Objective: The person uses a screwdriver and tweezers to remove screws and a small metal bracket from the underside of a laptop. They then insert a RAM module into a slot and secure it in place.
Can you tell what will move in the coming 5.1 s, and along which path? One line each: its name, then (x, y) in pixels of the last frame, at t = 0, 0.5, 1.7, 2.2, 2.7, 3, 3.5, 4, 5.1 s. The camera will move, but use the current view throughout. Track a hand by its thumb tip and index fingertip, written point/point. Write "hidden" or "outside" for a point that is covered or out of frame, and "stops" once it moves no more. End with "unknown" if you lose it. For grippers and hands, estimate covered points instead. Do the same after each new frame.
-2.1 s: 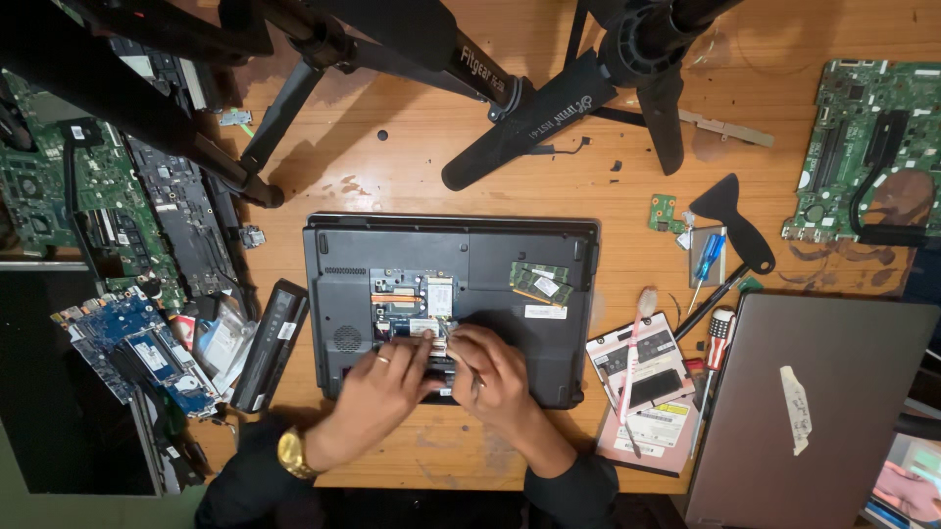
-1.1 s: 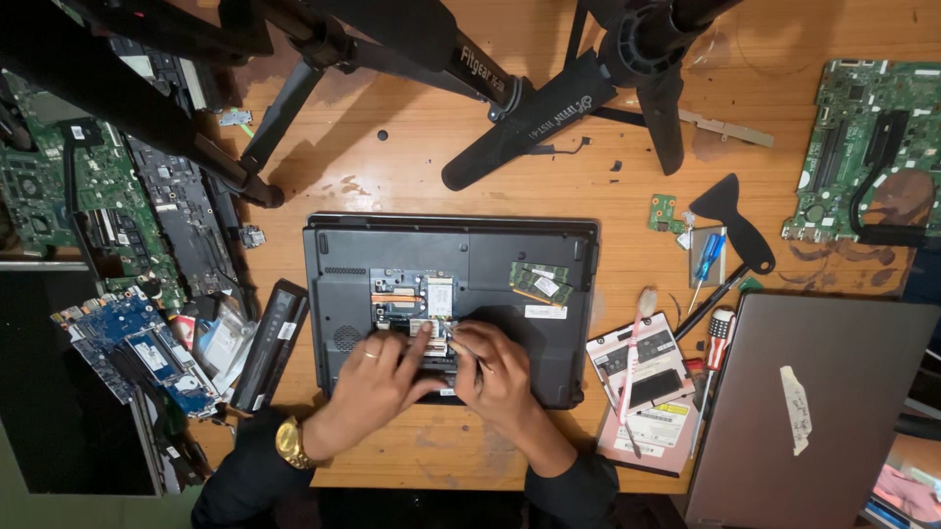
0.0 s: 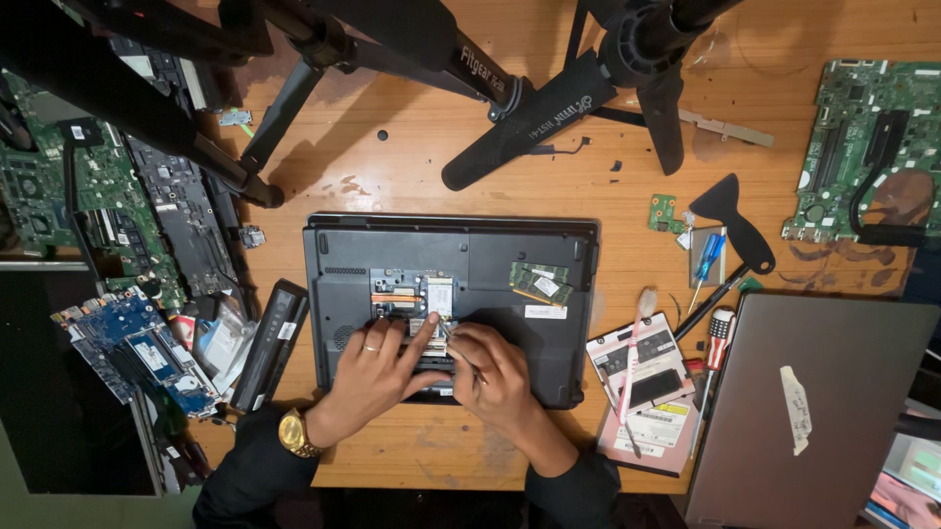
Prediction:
metal tweezers: (472, 366) (472, 366) (475, 364) (475, 339) (478, 334) (478, 333) (475, 340) (469, 375) (475, 342)
left hand: (446, 376)/(432, 316) (446, 375)/(431, 315) (438, 379)/(419, 316) (436, 379)/(413, 321) (436, 378)/(413, 322) (435, 378)/(430, 320) (436, 378)/(433, 317) (437, 376)/(432, 317) (433, 381)/(423, 305)
right hand: (455, 343)/(454, 337) (456, 347)/(455, 340) (461, 344)/(460, 339) (462, 332)/(465, 324) (461, 326)/(470, 321) (462, 325)/(467, 320) (461, 332)/(464, 323) (451, 349)/(455, 344) (465, 337)/(468, 333)

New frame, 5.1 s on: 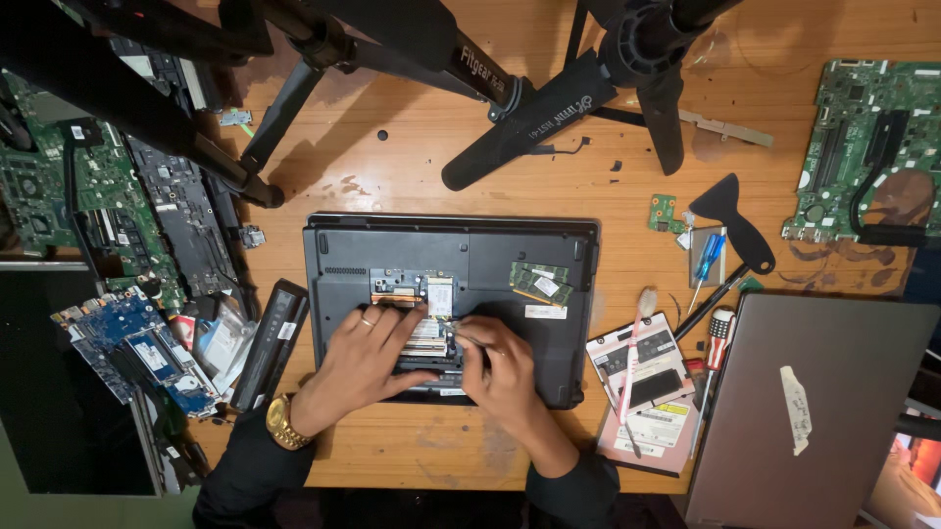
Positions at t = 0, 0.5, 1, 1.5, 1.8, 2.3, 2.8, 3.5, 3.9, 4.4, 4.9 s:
metal tweezers: (475, 341) (475, 338) (475, 338) (475, 338) (475, 340) (467, 370) (468, 365) (474, 348) (474, 348) (481, 338) (493, 326)
left hand: (433, 380)/(422, 304) (433, 379)/(417, 311) (433, 378)/(415, 313) (433, 377)/(429, 321) (435, 375)/(433, 320) (436, 374)/(432, 316) (437, 377)/(431, 316) (437, 377)/(436, 316) (438, 378)/(435, 315) (435, 386)/(424, 311) (419, 349)/(414, 308)

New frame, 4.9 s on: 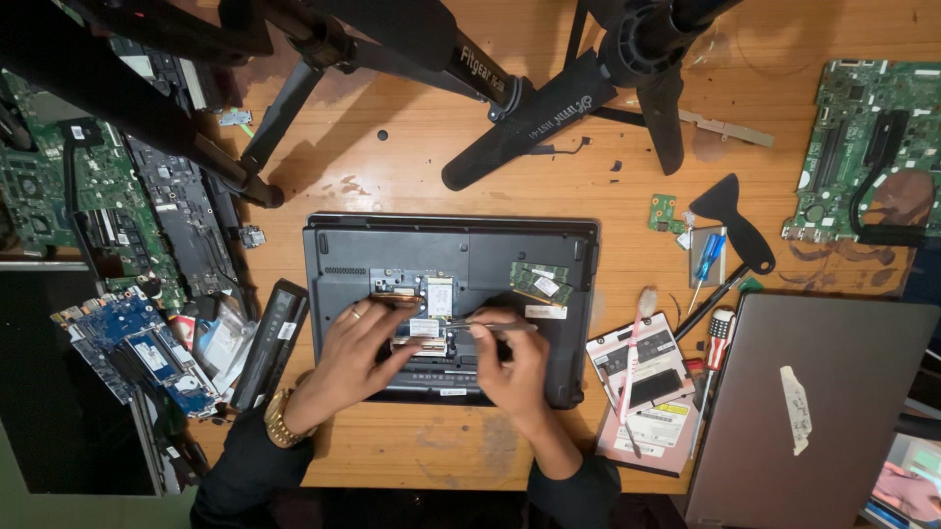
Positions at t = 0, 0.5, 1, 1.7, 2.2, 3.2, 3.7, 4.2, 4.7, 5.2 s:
metal tweezers: (493, 326) (482, 328) (482, 327) (480, 326) (486, 339) (501, 342) (503, 344) (504, 345) (615, 399) (614, 402)
left hand: (419, 350)/(414, 308) (418, 346)/(416, 307) (420, 347)/(414, 307) (428, 351)/(435, 314) (433, 353)/(434, 314) (432, 352)/(435, 316) (431, 356)/(431, 316) stops
right hand: (472, 321)/(470, 316) (463, 319)/(466, 314) (462, 321)/(466, 313) (463, 319)/(464, 310) (467, 327)/(472, 321) (478, 330)/(483, 322) (482, 332)/(485, 324) (490, 334)/(496, 322) (606, 404)/(624, 377) (593, 335)/(609, 323)

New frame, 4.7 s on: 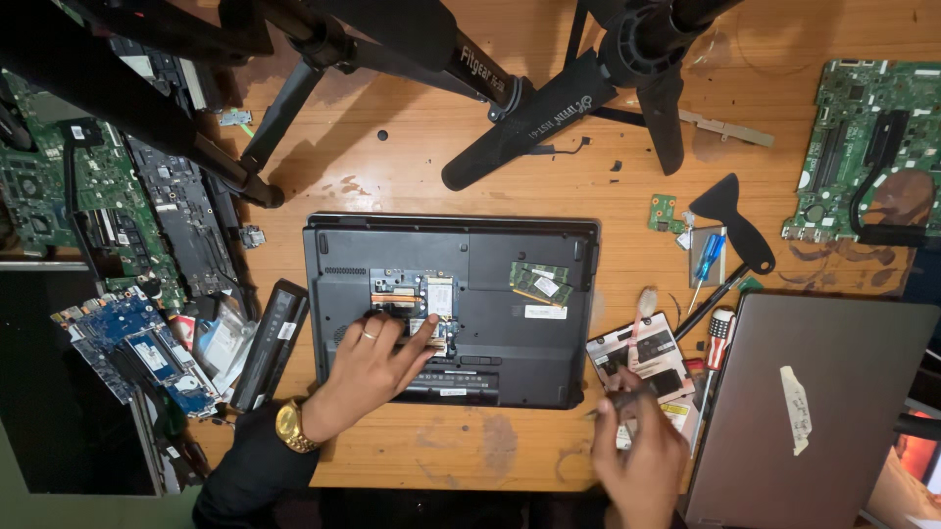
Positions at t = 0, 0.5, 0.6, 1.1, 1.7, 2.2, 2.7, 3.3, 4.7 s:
green RAM module: (543, 287) (543, 287) (543, 287) (446, 332) (418, 332) stops
left hand: (429, 354)/(433, 315) (427, 354)/(427, 315) (421, 351)/(414, 312) (382, 325)/(380, 302) (393, 341)/(402, 328) (391, 337)/(400, 327) (392, 341)/(401, 330) (389, 339)/(402, 328) (383, 339)/(406, 321)
right hand: (607, 405)/(624, 377) (594, 335)/(610, 323) (560, 311)/(580, 290) (472, 347)/(460, 331) (443, 339)/(435, 332) (438, 338)/(433, 331) (441, 341)/(434, 330) (439, 342)/(435, 328) (453, 346)/(435, 327)

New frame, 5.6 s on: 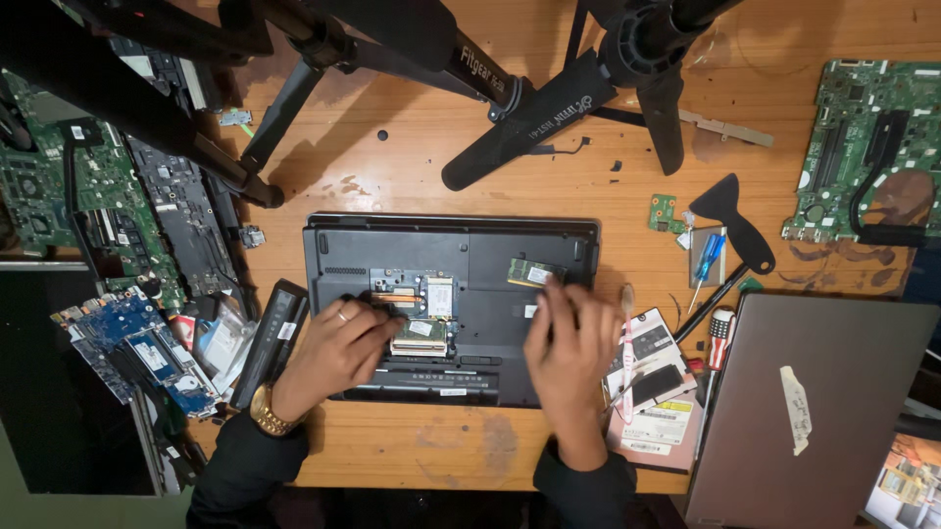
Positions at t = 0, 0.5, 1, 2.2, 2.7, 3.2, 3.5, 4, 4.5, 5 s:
green RAM module: (535, 275) (502, 320) (413, 344) stops
left hand: (378, 340)/(398, 322) (367, 323)/(381, 317) (390, 351)/(392, 340) (398, 340)/(396, 336) (399, 337)/(398, 332) (398, 335)/(396, 331) (399, 337)/(397, 332) (398, 338)/(396, 331) (404, 349)/(403, 329) (428, 417)/(401, 347)
right hand: (542, 293)/(549, 272) (517, 325)/(512, 315) (432, 344)/(428, 341) (444, 346)/(431, 335) (442, 343)/(432, 333) (444, 340)/(434, 334) (443, 341)/(435, 333) (440, 342)/(432, 333) (446, 353)/(432, 333) (410, 400)/(434, 356)

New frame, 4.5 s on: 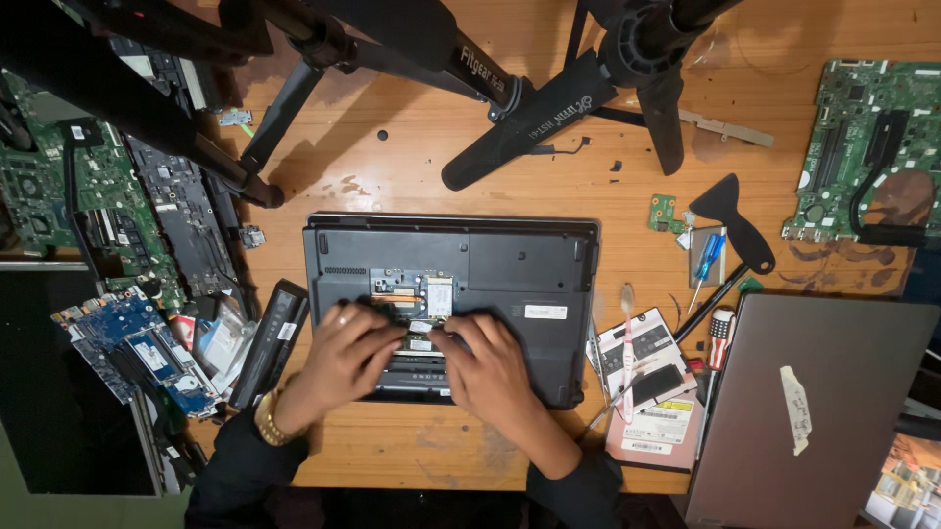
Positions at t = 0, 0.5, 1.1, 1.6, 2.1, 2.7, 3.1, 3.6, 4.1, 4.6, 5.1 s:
left hand: (404, 349)/(404, 330) (429, 417)/(402, 347) (434, 417)/(402, 342) (434, 423)/(403, 342) (434, 421)/(403, 341) (438, 414)/(395, 333) (436, 411)/(397, 332) (437, 408)/(399, 331) (436, 409)/(398, 331) (436, 406)/(398, 334) (429, 409)/(403, 352)
right hand: (446, 354)/(433, 333) (410, 401)/(434, 356) (400, 409)/(432, 343) (404, 401)/(430, 339) (402, 405)/(431, 340) (409, 388)/(440, 326) (410, 389)/(439, 327) (408, 386)/(437, 324) (408, 389)/(439, 327) (412, 386)/(440, 325) (423, 398)/(439, 372)

